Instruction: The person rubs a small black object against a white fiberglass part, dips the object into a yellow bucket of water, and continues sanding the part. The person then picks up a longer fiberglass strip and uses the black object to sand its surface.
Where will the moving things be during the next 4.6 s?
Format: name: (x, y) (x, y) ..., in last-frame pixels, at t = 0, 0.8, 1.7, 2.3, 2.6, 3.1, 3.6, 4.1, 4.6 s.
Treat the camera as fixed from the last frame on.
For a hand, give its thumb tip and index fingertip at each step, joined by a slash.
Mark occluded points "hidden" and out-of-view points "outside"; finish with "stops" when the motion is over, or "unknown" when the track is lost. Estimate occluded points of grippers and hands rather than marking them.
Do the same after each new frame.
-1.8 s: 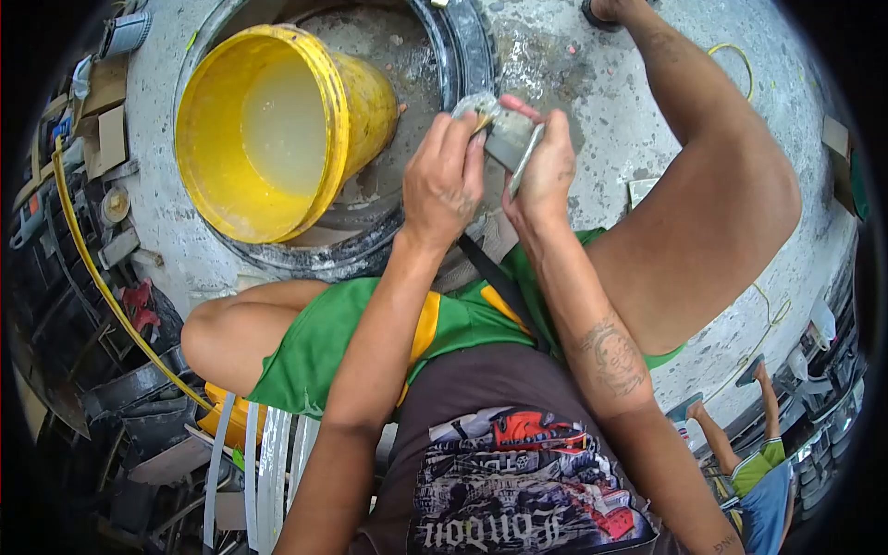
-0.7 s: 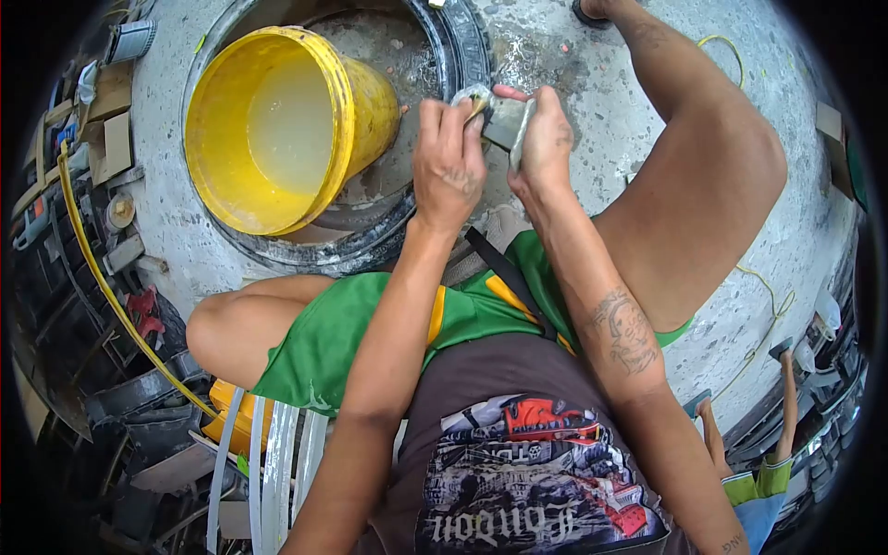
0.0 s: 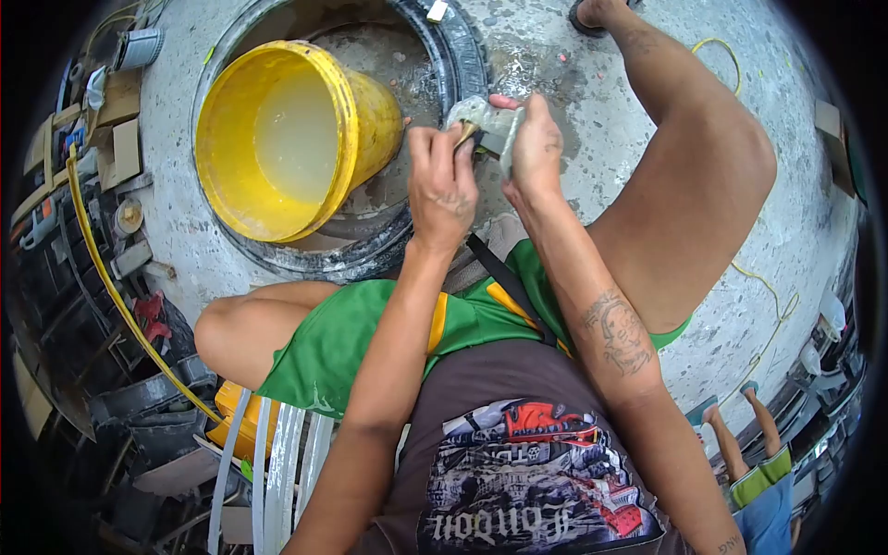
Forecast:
black sandpaper with sanding block: (475, 137) (469, 127) (407, 147) (443, 133) (460, 127) (473, 120) stops
small white fiberglass bracket: (493, 128) (486, 121) (476, 116) (474, 118) (488, 115) (495, 121) stops
left hand: (468, 141)/(463, 124) (463, 141)/(461, 118) (420, 151)/(407, 119) (435, 190)/(462, 151) (465, 130)/(448, 118) (470, 130)/(466, 118) (467, 139)/(465, 131) (470, 129)/(463, 117) (472, 128)/(467, 116)
right hand: (531, 97)/(491, 98) (507, 81)/(489, 81) (491, 70)/(480, 75) (495, 69)/(476, 71) (501, 70)/(480, 72) (510, 82)/(488, 81) (516, 77)/(495, 76) stops

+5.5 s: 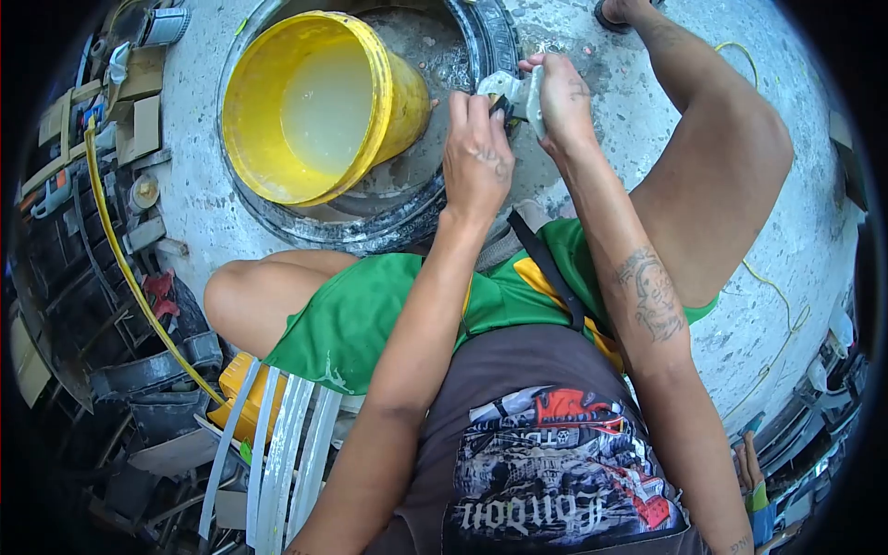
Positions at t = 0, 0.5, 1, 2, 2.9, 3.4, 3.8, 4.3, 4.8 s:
black sandpaper with sanding block: (501, 108) (502, 109) (500, 107) (501, 102) (509, 87) (472, 120) (509, 82) (480, 95) (512, 79)
left hand: (499, 108)/(494, 101) (503, 101)/(499, 92) (500, 113)/(493, 105) (503, 104)/(496, 100) (506, 95)/(500, 89) (471, 121)/(465, 112) (505, 102)/(499, 97) (482, 99)/(468, 90) (509, 90)/(503, 85)

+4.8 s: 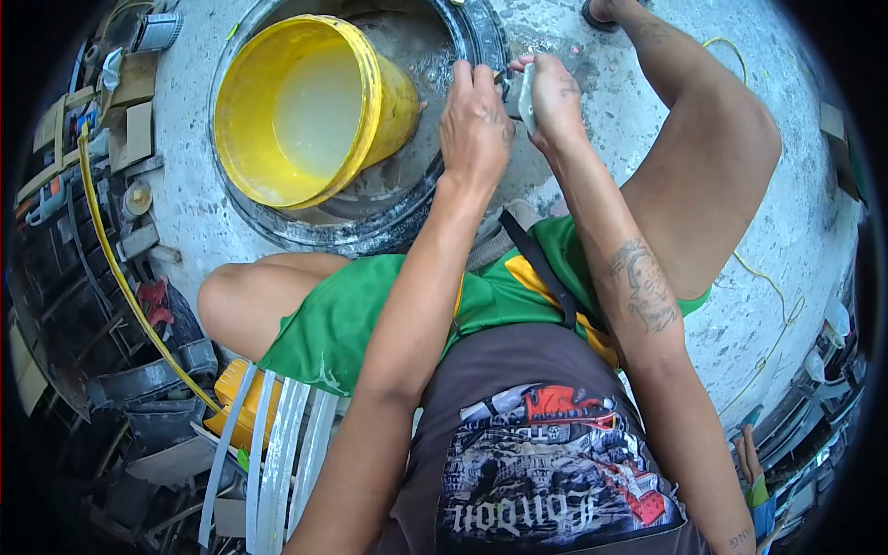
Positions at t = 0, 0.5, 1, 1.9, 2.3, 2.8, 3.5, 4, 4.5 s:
black sandpaper with sanding block: (499, 78) (491, 100) (472, 123) (455, 145) (486, 95) (485, 98) (491, 68) (173, 208) (124, 243)
small white fiberglass bracket: (520, 94) (508, 93) (502, 86) (496, 78) (501, 79) (501, 77) (512, 86) (462, 87) (246, 124)
left hand: (496, 89)/(490, 85) (492, 101)/(485, 96) (468, 130)/(464, 123) (463, 143)/(455, 130) (488, 101)/(481, 93) (486, 92)/(486, 83) (490, 75)/(484, 68) (167, 202)/(159, 193) (124, 243)/(112, 236)
right hand: (535, 56)/(513, 56) (529, 57)/(516, 57) (539, 62)/(515, 66) (540, 65)/(516, 64) (539, 68)/(516, 69) (537, 62)/(515, 64) (539, 60)/(516, 61) (512, 51)/(475, 24) (281, 70)/(281, 73)

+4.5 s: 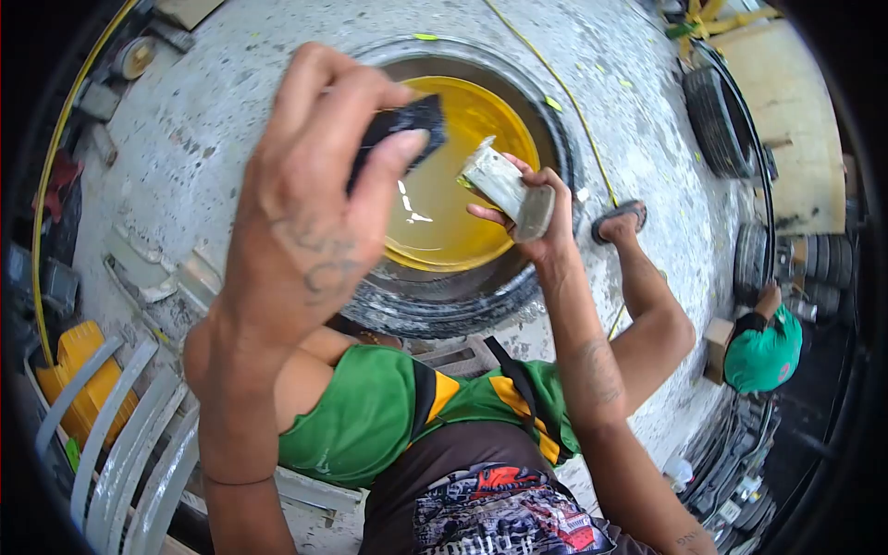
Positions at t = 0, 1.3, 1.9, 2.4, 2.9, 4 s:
black sandpaper with sanding block: (400, 136) hidden hidden (254, 152) (261, 198) (484, 351)
small white fiberglass bracket: (508, 189) hidden hidden (634, 376) (578, 421) (659, 466)
left hand: (393, 135)/(393, 100) (514, 29)/(489, 8) outside (268, 126)/(249, 119) (280, 166)/(261, 164) (497, 342)/(484, 329)
right hand: (531, 172)/(499, 154) (553, 90)/(537, 70) (731, 183)/(725, 167) (642, 378)/(635, 373) (581, 423)/(578, 421) (627, 419)/(634, 419)

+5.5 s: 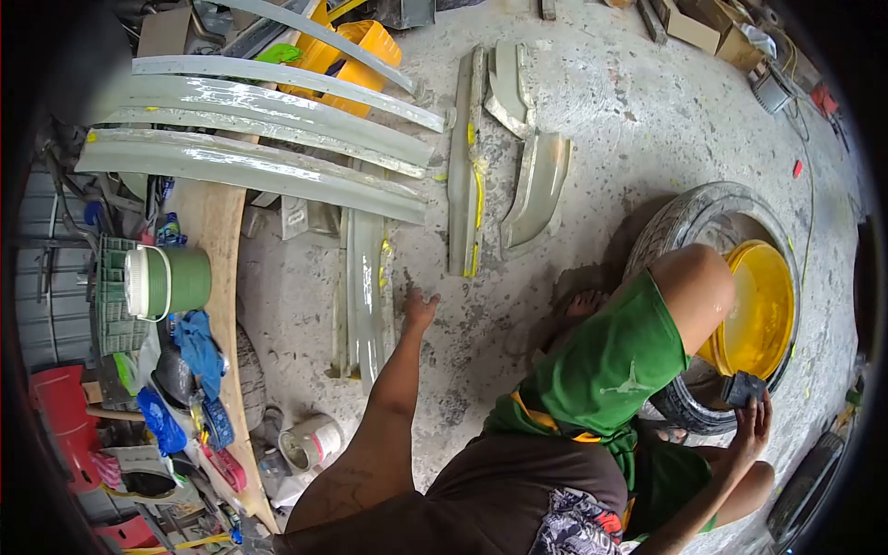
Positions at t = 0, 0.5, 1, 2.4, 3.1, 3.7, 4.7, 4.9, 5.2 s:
black sandpaper with sanding block: (744, 390) (760, 380) (761, 374) (790, 357) (817, 296) hidden (810, 476) (808, 470) (791, 429)
long fiberglass strip with narrow tail: (339, 312) (339, 312) (339, 312) (348, 299) (378, 341) (845, 355) (737, 408) (735, 417) (730, 416)
left hand: (439, 294)/(418, 285) (478, 261)/(445, 242) (407, 287)/(373, 276) (343, 343)/(341, 342) (390, 464)/(388, 463) (814, 359)/(798, 357) (726, 404)/(714, 400) (727, 409)/(716, 400) (780, 411)/(782, 396)
right hand: (758, 402)/(765, 389) (776, 389)/(780, 376) (775, 386)/(779, 371) (803, 372)/(805, 355) (827, 315)/(827, 300) unknown

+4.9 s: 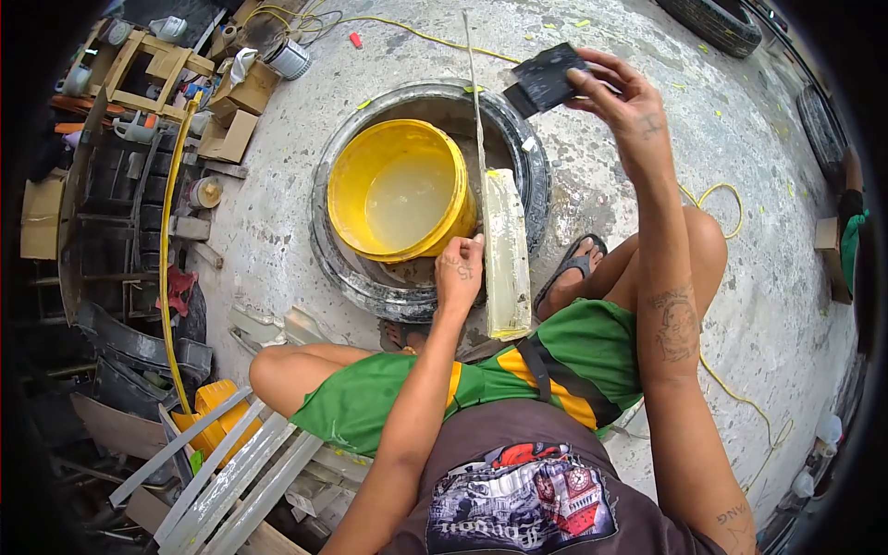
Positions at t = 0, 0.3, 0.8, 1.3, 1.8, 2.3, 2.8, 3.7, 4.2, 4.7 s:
black sandpaper with sanding block: (545, 79) (455, 168) (395, 211) (388, 214) (388, 207) (400, 220) (384, 221) (383, 214) (394, 219) (380, 219)
left hand: (479, 237)/(471, 249) (421, 205)/(420, 192) (398, 208)/(400, 188) (404, 231)/(390, 188) (397, 257)/(388, 201) (378, 206)/(382, 186) (346, 201)/(356, 187) (357, 199)/(377, 182) (353, 199)/(389, 193) (361, 200)/(387, 190)
right hand: (574, 76)/(570, 55) (470, 155)/(463, 130) (413, 199)/(405, 175) (399, 209)/(400, 192) (406, 199)/(419, 190) (405, 210)/(414, 196) (408, 215)/(407, 184) (395, 202)/(401, 187) (398, 202)/(394, 189) (396, 203)/(405, 196)

